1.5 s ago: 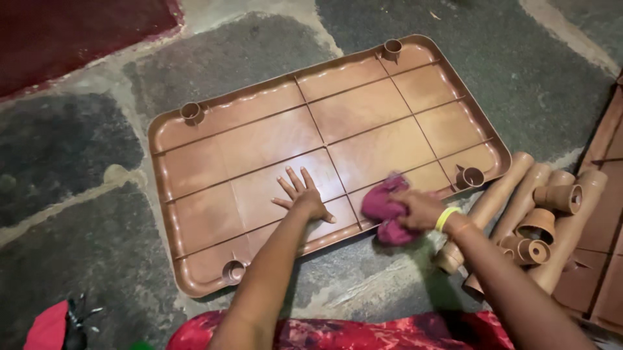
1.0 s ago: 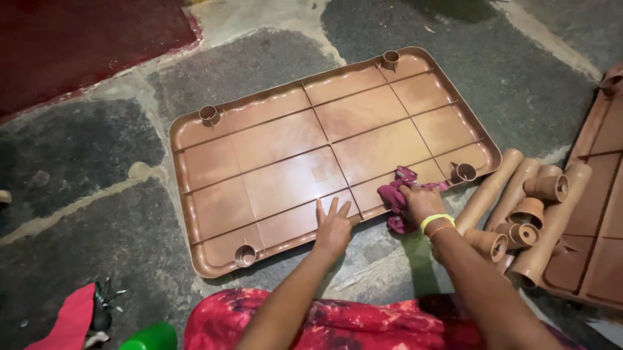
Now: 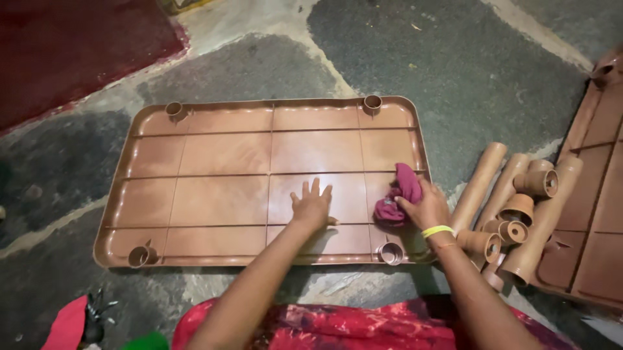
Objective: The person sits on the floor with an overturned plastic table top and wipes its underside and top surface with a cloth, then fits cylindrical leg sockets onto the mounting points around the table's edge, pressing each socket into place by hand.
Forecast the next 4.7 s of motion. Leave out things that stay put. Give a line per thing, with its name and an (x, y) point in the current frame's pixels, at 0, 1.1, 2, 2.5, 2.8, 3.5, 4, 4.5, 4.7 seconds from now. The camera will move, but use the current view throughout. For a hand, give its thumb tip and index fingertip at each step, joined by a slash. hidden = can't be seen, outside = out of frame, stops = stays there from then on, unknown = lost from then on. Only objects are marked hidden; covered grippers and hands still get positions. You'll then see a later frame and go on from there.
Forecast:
magenta cloth: (400, 195) (363, 150) (383, 147) (388, 154) (390, 172) (391, 198) (388, 237) (381, 257) (365, 258)
left hand: (334, 226)/(327, 189) (346, 223)/(319, 170) (347, 224)/(319, 171) unknown
right hand: (398, 199)/(418, 177) (365, 151)/(363, 142) (388, 111)/(394, 108) (391, 124)/(407, 110) (395, 158)/(407, 153) (401, 179)/(412, 166) (410, 214)/(418, 220) (384, 235)/(391, 224) (326, 255)/(322, 247)

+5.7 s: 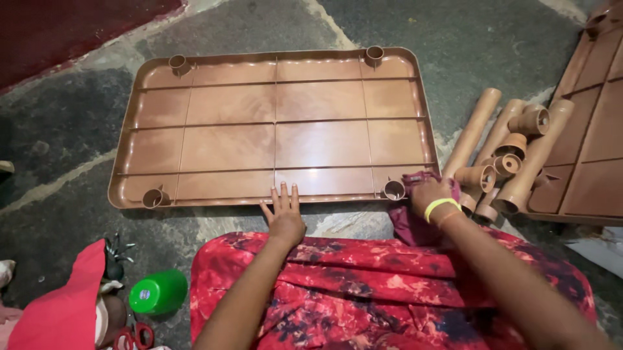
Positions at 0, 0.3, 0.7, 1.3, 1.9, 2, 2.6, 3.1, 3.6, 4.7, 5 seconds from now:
brown plastic table top: (275, 124) (275, 124) (275, 124) (270, 123) (267, 103) (269, 97) (302, 79) (300, 80) (298, 79) (307, 84) (299, 76)
magenta cloth: (419, 209) (442, 177) (428, 209) (387, 195) (408, 162) (411, 152) (416, 124) (413, 187) (398, 184) (411, 154) (410, 153)
left hand: (301, 221)/(292, 185) (298, 220)/(291, 185) (293, 219)/(285, 187) (286, 203)/(286, 199) (279, 161)/(282, 158) (278, 150)/(281, 147) (329, 6)/outside outside (335, 5)/outside (336, 38)/(314, 16) (347, 51)/(320, 27)
right hand: (418, 199)/(421, 197) (425, 174)/(422, 157) (386, 206)/(389, 207) (357, 209)/(352, 202) (378, 153)/(372, 146) (386, 134)/(380, 125) (410, 101)/(428, 64) (370, 173)/(378, 136) (350, 166)/(354, 167) (354, 156)/(363, 157) (352, 162)/(362, 157)

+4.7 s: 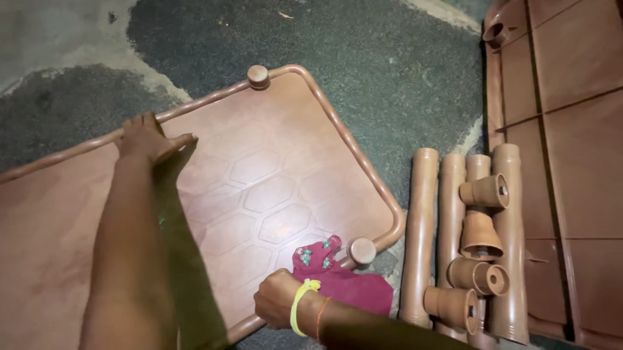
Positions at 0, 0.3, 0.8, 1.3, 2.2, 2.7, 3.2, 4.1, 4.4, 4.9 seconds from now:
brown plastic table top: (161, 243) (139, 248) (162, 205) (149, 206) (169, 203) (177, 211) stops
magenta cloth: (343, 280) (341, 278) (362, 299) outside (241, 315) outside outside outside outside (19, 271)
left hand: (193, 141)/(150, 114) (211, 162)/(159, 138) outside outside outside outside outside outside outside outside
right hand: (269, 315)/(281, 309) (268, 323)/(281, 306) (285, 297)/(285, 279) outside/(250, 347) (173, 342)/(188, 330) outside outside outside/(7, 334) outside outside

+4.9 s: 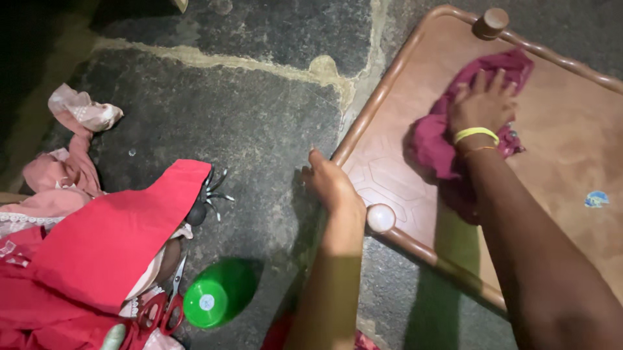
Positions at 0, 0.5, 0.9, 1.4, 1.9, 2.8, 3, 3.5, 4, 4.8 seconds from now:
magenta cloth: (465, 117) (488, 180) (446, 238) (465, 304) outside (573, 284) outside (540, 152) outside (548, 139)
left hand: (311, 150)/(307, 165) (311, 150)/(312, 154) (338, 150)/(326, 153) (440, 200)/(411, 172) (428, 205)/(389, 177) (481, 207)/(468, 168) (535, 194)/(526, 151) (529, 195)/(539, 148) (532, 189)/(539, 144) (527, 184)/(530, 153)
right hand: (452, 85)/(469, 67) (462, 150)/(467, 128) (443, 197)/(439, 182) (427, 275)/(432, 248) (607, 295)/outside (549, 246)/(586, 232) (594, 246)/outside (503, 133)/(524, 107) outside (598, 164)/(621, 150)

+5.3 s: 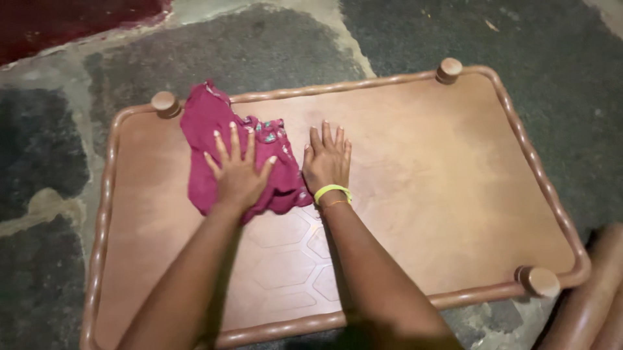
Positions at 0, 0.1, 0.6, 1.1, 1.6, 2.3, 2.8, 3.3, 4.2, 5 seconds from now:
magenta cloth: (241, 156) (227, 145) (208, 165) (276, 145) (303, 130) (487, 136) (497, 123) (439, 137) (523, 145) (539, 208)
left hand: (274, 157)/(252, 127) (258, 160)/(246, 127) (235, 177)/(201, 142) (293, 162)/(284, 123) (313, 140)/(301, 113) (334, 171)/(301, 151) (341, 173)/(304, 149) (342, 173)/(305, 149) (337, 168)/(301, 146) (331, 159)/(295, 140)
right hand: (306, 145)/(313, 126) (310, 145)/(316, 125) (314, 145)/(322, 124) (316, 146)/(323, 122) (336, 132)/(352, 112) (438, 113)/(459, 88) (455, 99)/(493, 63) (388, 115)/(411, 89) (480, 122)/(506, 103) (490, 170)/(523, 153)

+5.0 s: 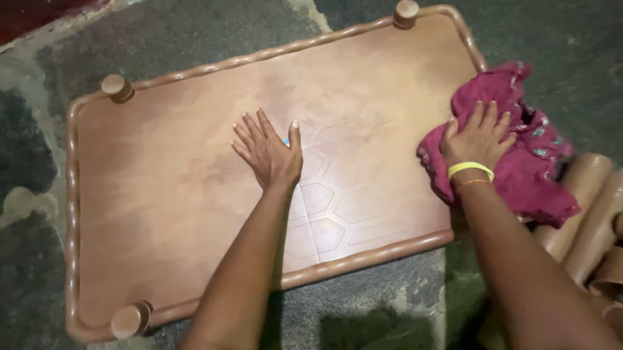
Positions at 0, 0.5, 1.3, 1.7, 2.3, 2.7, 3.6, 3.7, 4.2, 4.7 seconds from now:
magenta cloth: (501, 148) (412, 173) (248, 262) (365, 246) (236, 275) (335, 199) (65, 157) (68, 151) (78, 124) (298, 61)
left hand: (295, 124)/(257, 108) (289, 134)/(247, 118) (175, 252)/(133, 239) (174, 258)/(123, 242) (127, 264)/(116, 253) outside/(31, 280) (42, 237)/(41, 248) (45, 236)/(49, 245) (78, 230)/(56, 248) (201, 222)/(165, 198)
right hand: (453, 117)/(484, 96) (358, 161)/(386, 131) (202, 320)/(188, 276) (344, 262)/(313, 245) (217, 300)/(190, 278) (284, 186)/(290, 165) (62, 191)/(39, 167) (55, 199)/(46, 173) (50, 157)/(44, 120) (271, 70)/(301, 52)

